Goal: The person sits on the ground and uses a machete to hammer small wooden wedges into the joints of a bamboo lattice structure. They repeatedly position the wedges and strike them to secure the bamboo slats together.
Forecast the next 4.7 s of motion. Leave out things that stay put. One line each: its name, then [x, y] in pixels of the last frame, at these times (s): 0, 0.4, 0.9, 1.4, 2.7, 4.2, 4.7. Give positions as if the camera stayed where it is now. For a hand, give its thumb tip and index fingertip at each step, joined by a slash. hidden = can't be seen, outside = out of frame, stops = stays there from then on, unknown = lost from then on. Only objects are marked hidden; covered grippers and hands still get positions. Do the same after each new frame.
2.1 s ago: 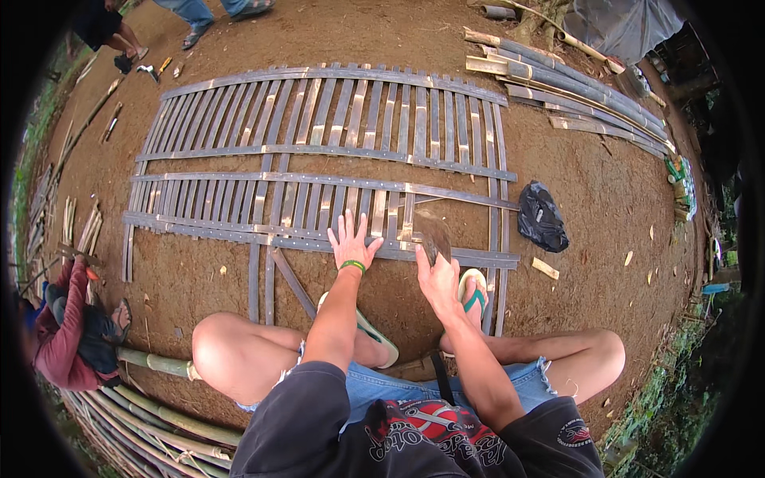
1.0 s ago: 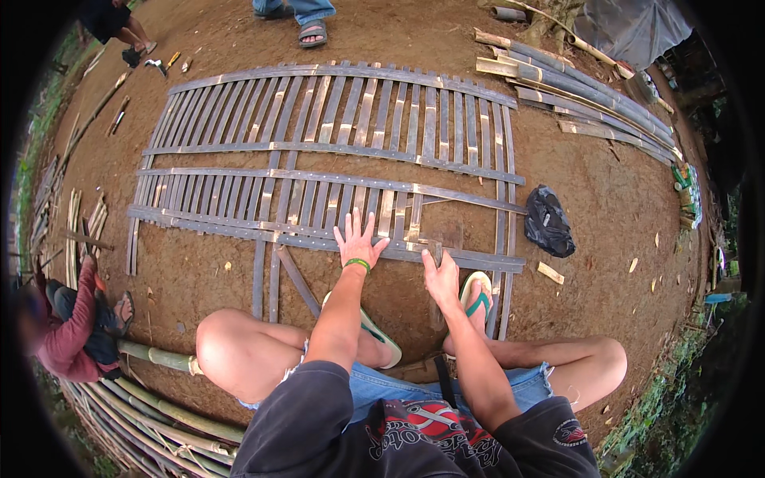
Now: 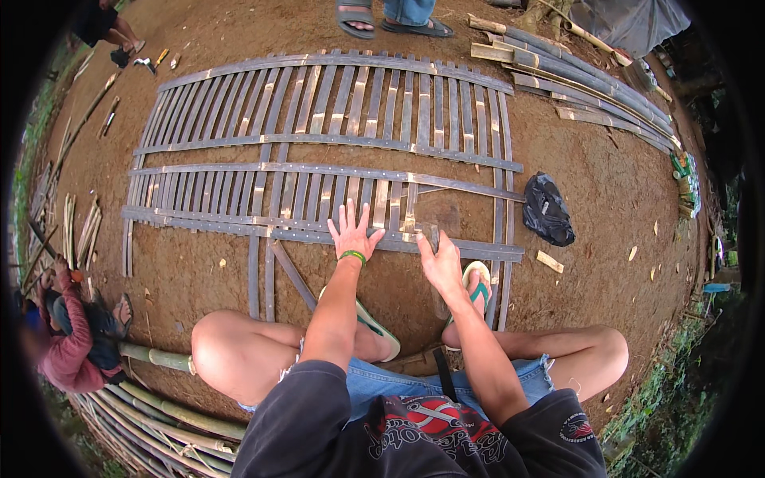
hatchet with wooden handle: [435, 237] [432, 237] [435, 238] [439, 237] [454, 220] [443, 224] [441, 236]
right hand: [422, 236]/[430, 233] [421, 243]/[427, 246] [425, 240]/[431, 251] [427, 245]/[432, 249] [433, 227]/[442, 226] [426, 236]/[437, 226] [421, 242]/[429, 236]

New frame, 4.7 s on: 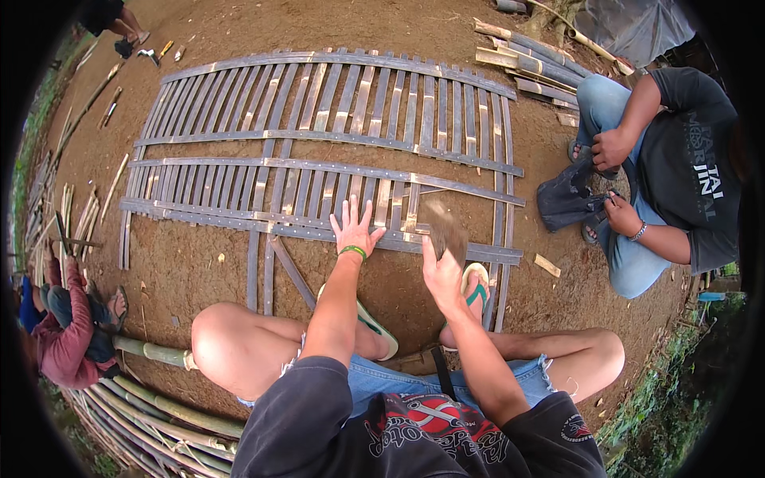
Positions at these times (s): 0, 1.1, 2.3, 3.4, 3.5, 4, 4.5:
hatchet with wooden handle: [445, 237] [425, 247] [467, 228] [470, 227] stops
left hand: [384, 230]/[370, 201] [387, 229]/[374, 200] [384, 225]/[366, 189] [206, 189]/[170, 175] [209, 191]/[175, 177] stops
right hand: [425, 242]/[433, 236] [416, 256]/[426, 256] [448, 231]/[471, 215] stops

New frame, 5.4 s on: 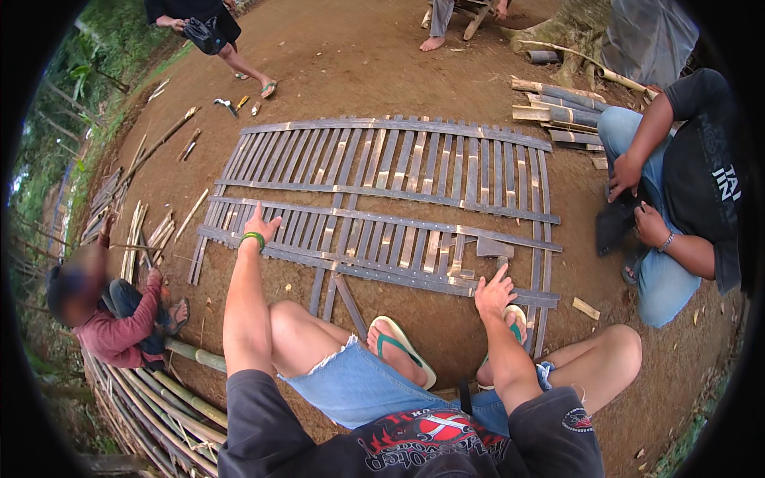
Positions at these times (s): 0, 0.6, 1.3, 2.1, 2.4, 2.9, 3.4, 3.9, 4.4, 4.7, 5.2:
black plastic bag of nails: [204, 35] [204, 35] [280, 81] [391, 264] [394, 265] [456, 239] [577, 260] [571, 284] stops
short bamboo slat: [350, 306] [350, 306] [350, 306] [350, 306] [350, 306] [350, 306] [350, 306] [350, 306] [350, 306] [346, 296] [369, 267]
left hand: [280, 220]/[256, 200] [291, 187]/[269, 172] [262, 42]/[258, 43] [373, 288]/[386, 280] [373, 310]/[394, 289] [436, 268]/[442, 263] [551, 288]/[573, 275] [441, 292]/[439, 272] [387, 299]/[362, 286] [357, 314]/[344, 313] [371, 287]/[365, 282]
right hand: [483, 280]/[509, 265] [482, 280]/[508, 265] [482, 264]/[510, 253] [405, 268]/[409, 266] [413, 266]/[419, 253] [493, 235]/[491, 236] [599, 279]/[598, 275] [565, 284]/[564, 282] [569, 288]/[570, 287] [574, 286]/[574, 285] [516, 273]/[513, 273]

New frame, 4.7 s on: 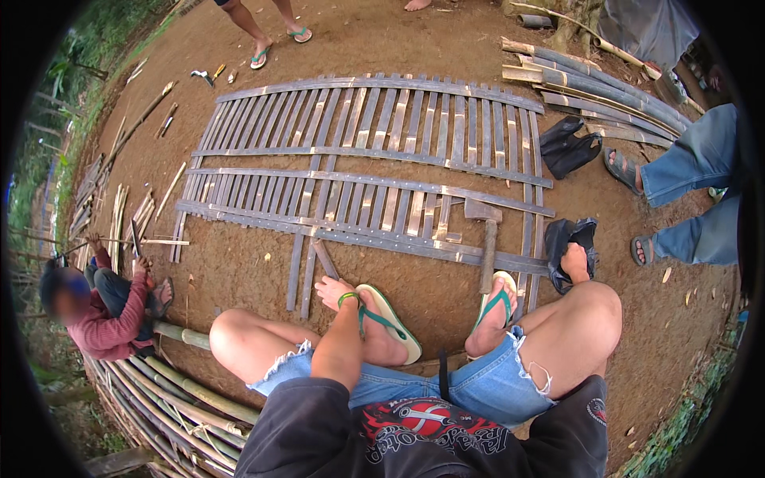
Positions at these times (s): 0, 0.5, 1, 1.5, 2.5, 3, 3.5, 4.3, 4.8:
hatchet with wooden handle: [490, 239] [490, 239] [513, 229] [603, 317] [577, 324] stops
short bamboo slat: [326, 263] [349, 231] [451, 217] [468, 232] [463, 209] [466, 212] [458, 215] stops
left hand: [341, 281]/[327, 280] [354, 252]/[346, 248] [440, 246]/[438, 235] [460, 250]/[459, 241] [451, 223]/[450, 214] [448, 262]/[446, 242] [442, 267]/[444, 245] [455, 248]/[449, 236] [456, 244]/[446, 237]
right hand: [566, 255]/[567, 254] [506, 239]/[504, 238] [501, 239]/[500, 235] [600, 312]/[600, 312] [461, 242]/[459, 238] [461, 228]/[458, 224] [456, 233]/[452, 232] [460, 217]/[456, 215] [457, 222]/[455, 221]

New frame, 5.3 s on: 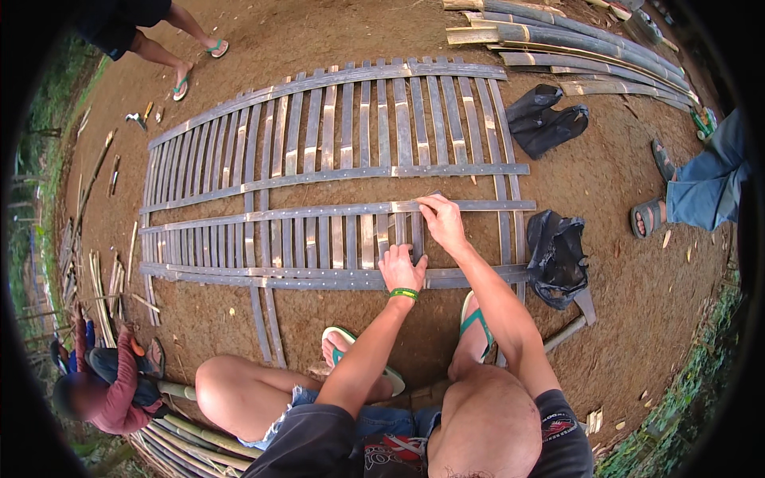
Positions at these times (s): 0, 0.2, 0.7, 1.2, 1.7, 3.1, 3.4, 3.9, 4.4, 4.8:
hatchet with wooden handle: [573, 327] [573, 327] [573, 327] [573, 327] [573, 327] [573, 327] [573, 327] [571, 328] [599, 325] [630, 249]
left hand: [423, 257]/[409, 247] [414, 234]/[403, 222] [416, 212]/[413, 203] [417, 213]/[413, 204] [417, 211]/[414, 206] stops
right hand: [423, 206]/[421, 199] [424, 205]/[420, 198] [424, 210]/[419, 201] [423, 208]/[420, 202] [421, 207]/[421, 202] [422, 204]/[421, 202] [442, 224]/[443, 220] [549, 323]/[572, 325] [595, 333]/[598, 334] [611, 279]/[622, 247]

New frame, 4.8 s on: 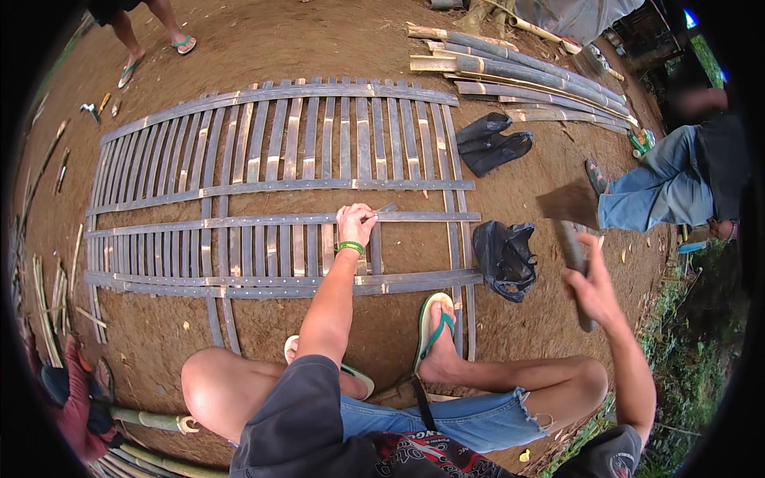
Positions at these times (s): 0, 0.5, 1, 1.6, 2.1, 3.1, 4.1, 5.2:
hatchet with wooden handle: [575, 245] [403, 233] [399, 235] [403, 233] [402, 232] [416, 233] [402, 229] [416, 233]
left hand: [375, 218]/[371, 217] [379, 221]/[378, 218] [381, 221]/[376, 219] [378, 222]/[373, 219] [379, 221]/[373, 218] [380, 224]/[375, 212] [378, 234]/[373, 213] [379, 226]/[371, 211]
right hand: [560, 270]/[567, 245] [398, 250]/[407, 244] [395, 246]/[405, 241] [396, 248]/[406, 242] [395, 244]/[405, 242] [407, 243]/[414, 243] [396, 241]/[407, 234] [412, 246]/[421, 238]

